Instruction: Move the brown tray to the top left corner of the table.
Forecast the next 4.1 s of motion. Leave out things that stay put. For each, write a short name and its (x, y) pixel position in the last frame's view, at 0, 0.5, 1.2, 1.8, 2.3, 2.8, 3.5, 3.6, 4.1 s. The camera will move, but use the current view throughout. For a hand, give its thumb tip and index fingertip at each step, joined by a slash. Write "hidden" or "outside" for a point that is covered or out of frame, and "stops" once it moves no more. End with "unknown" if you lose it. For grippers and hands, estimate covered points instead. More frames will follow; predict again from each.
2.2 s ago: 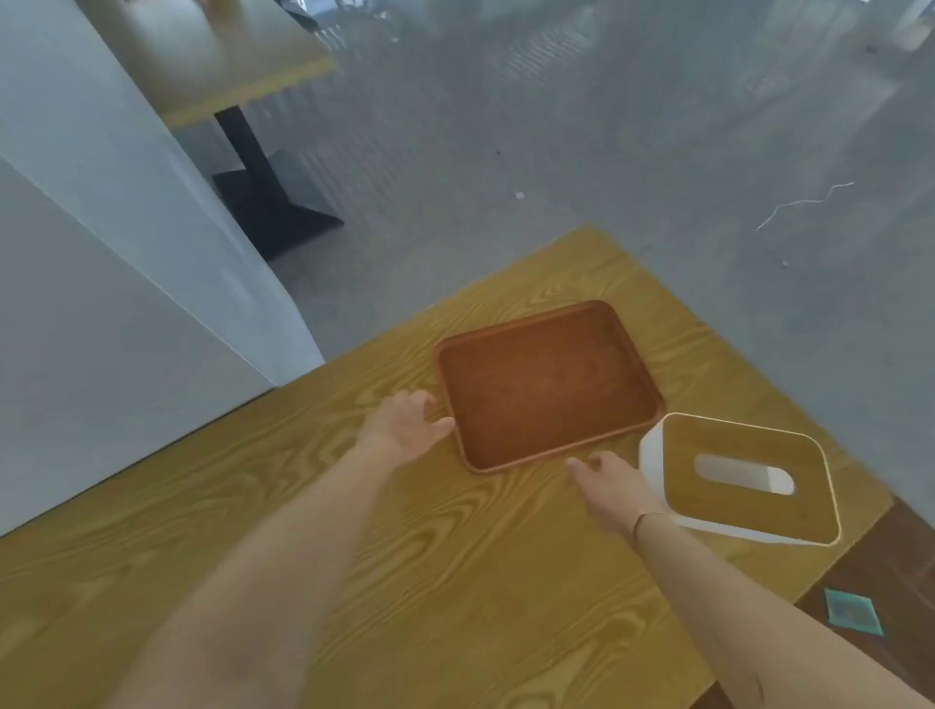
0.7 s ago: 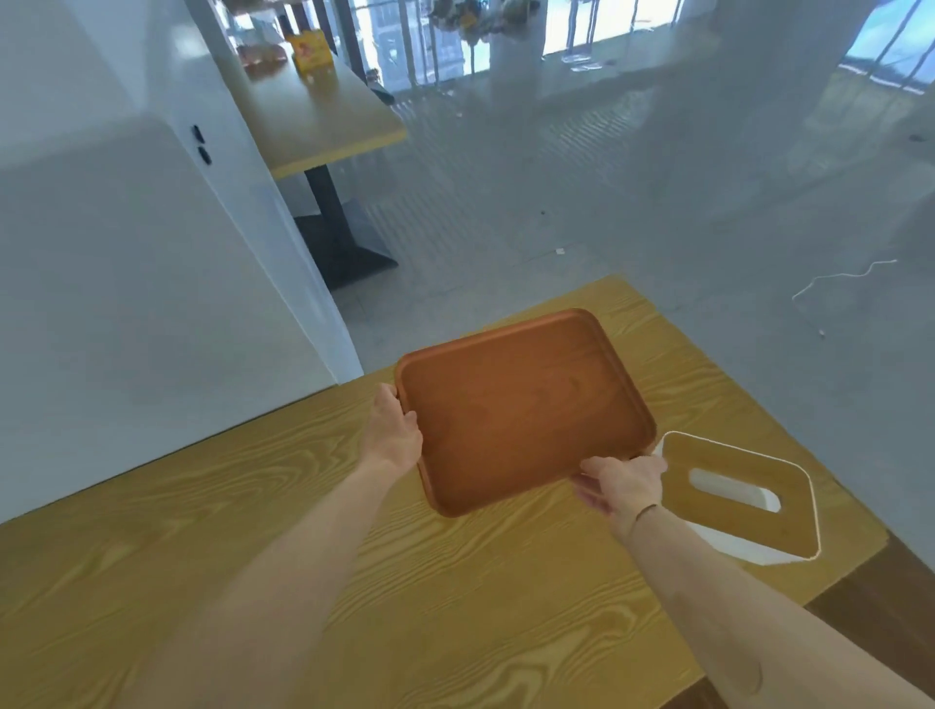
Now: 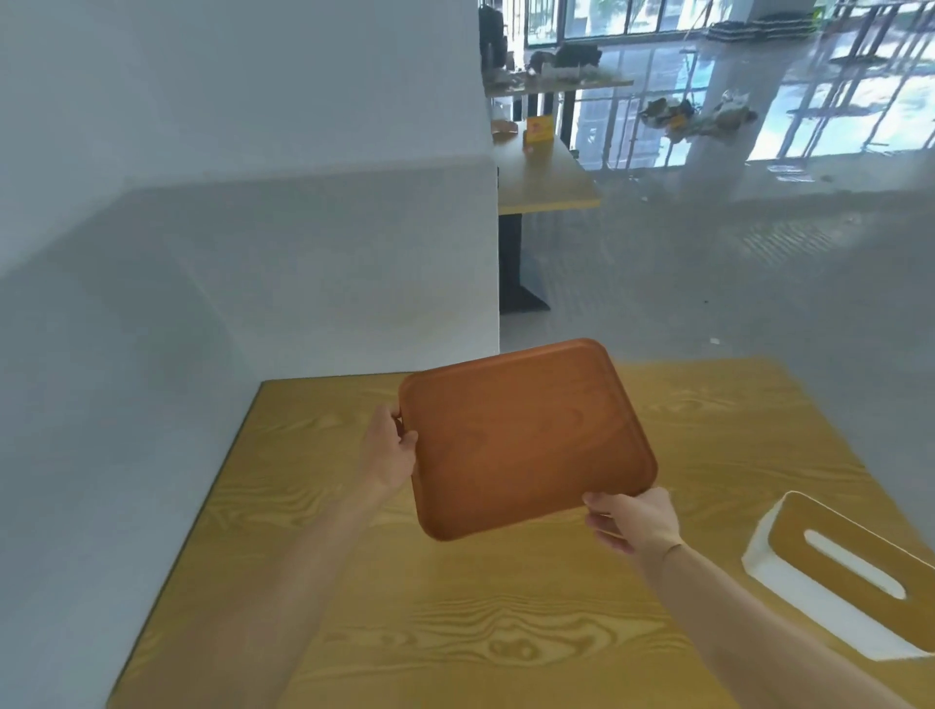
brown rectangular tray: (526, 436) (436, 429) (436, 436) (452, 433) (449, 428) (447, 427) (452, 413) (453, 412) (449, 403)
left hand: (411, 428)/(406, 415) (327, 440)/(325, 411) (351, 430)/(360, 407) (370, 429)/(379, 413) (382, 430)/(368, 410) (397, 466)/(375, 425) (403, 449)/(381, 407) (404, 447)/(381, 406) (395, 443)/(377, 402)
right hand: (582, 500)/(602, 495) (477, 483)/(503, 482) (460, 482)/(470, 490) (475, 470)/(488, 484) (490, 459)/(517, 465) (485, 460)/(517, 429) (489, 442)/(517, 410) (489, 440)/(517, 408) (485, 438)/(501, 407)

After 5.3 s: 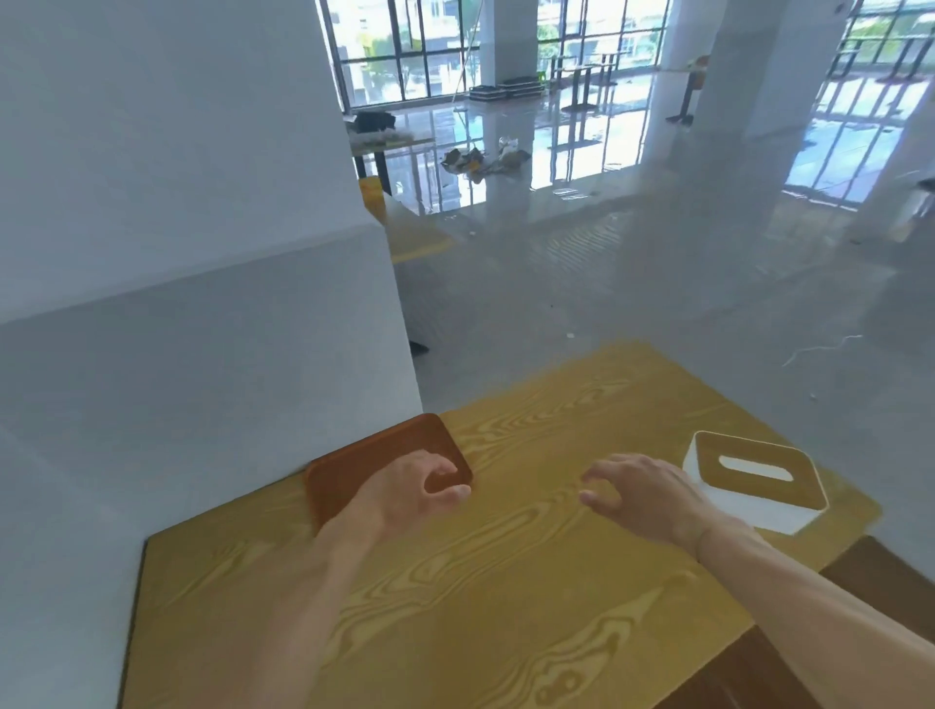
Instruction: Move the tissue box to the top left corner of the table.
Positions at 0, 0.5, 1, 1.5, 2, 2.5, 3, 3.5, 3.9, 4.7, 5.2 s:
white tissue box with wooden lid: (755, 475) (755, 475) (755, 475) (755, 475) (754, 471) (754, 473) (773, 463) (745, 502) (635, 542) outside outside
left hand: (479, 490)/(463, 472) (700, 527)/(671, 497) (742, 510)/(718, 480) (731, 481)/(700, 425) (729, 503)/(718, 425) (729, 500)/(723, 424) (744, 500)/(736, 413) (718, 555)/(698, 437) (621, 616)/(575, 478) outside/(217, 659) outside/(149, 690)
right hand: (589, 492)/(590, 479) (862, 569)/(849, 558) outside/(927, 580) (835, 526)/(865, 509) (774, 516)/(789, 441) (774, 513)/(781, 435) (795, 510)/(802, 420) (778, 560)/(771, 440) (677, 599)/(643, 462) outside/(307, 600) outside/(236, 629)

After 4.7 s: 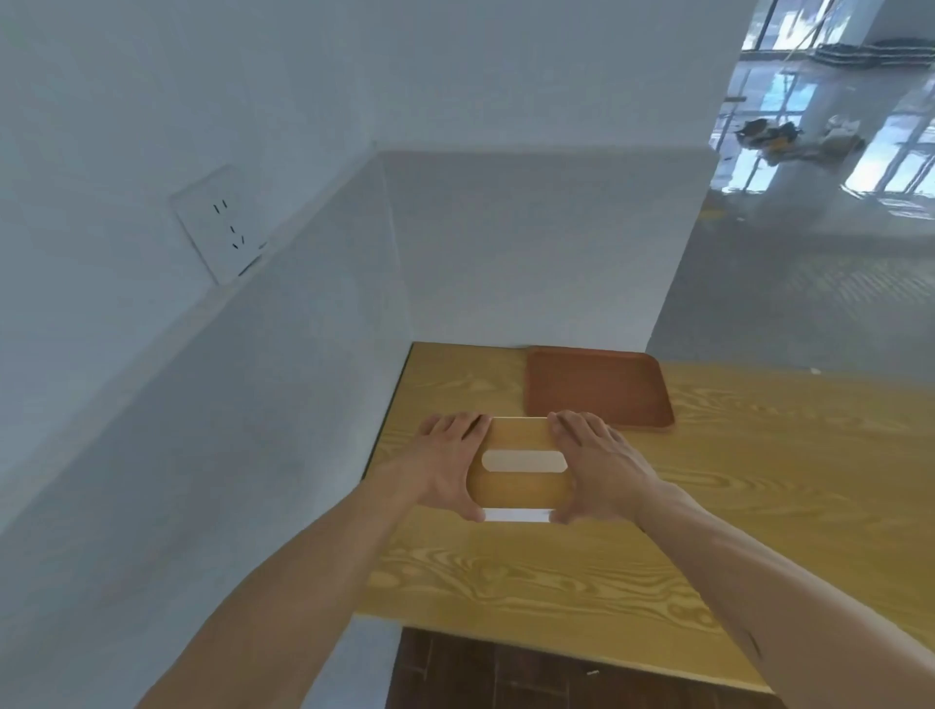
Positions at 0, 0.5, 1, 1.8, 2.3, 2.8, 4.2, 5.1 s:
white tissue box with wooden lid: (523, 465) (470, 457) (469, 426) (451, 411) (449, 403) (447, 398) (438, 353) (437, 339)
left hand: (488, 515)/(489, 410) (435, 500)/(438, 408) (441, 466)/(439, 390) (420, 447)/(428, 381) (431, 442)/(424, 384) (445, 444)/(420, 405) (428, 389)/(415, 354) (423, 375)/(415, 344)
right hand: (544, 516)/(553, 409) (487, 499)/(493, 405) (486, 459)/(488, 381) (464, 442)/(471, 380) (458, 435)/(478, 387) (472, 448)/(482, 420) (453, 384)/(461, 361) (450, 370)/(460, 347)

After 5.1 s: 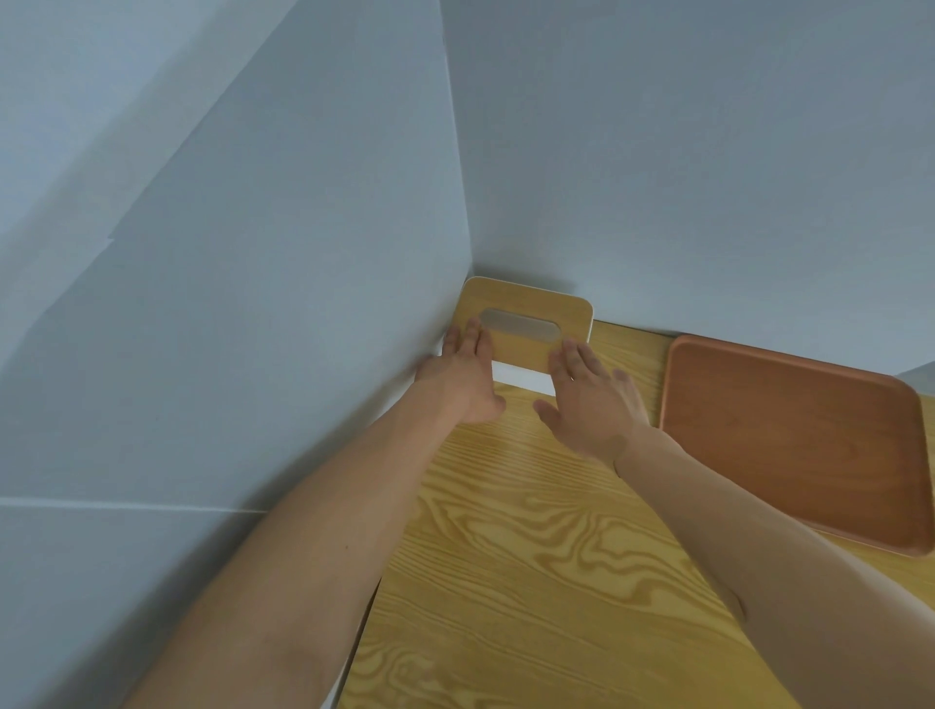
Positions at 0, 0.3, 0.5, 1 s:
left hand: (491, 396)/(480, 328) (489, 387)/(483, 319) (488, 380)/(485, 313) (495, 372)/(494, 301)
right hand: (538, 396)/(559, 343) (539, 389)/(560, 336) (539, 384)/(562, 330) (546, 374)/(560, 322)

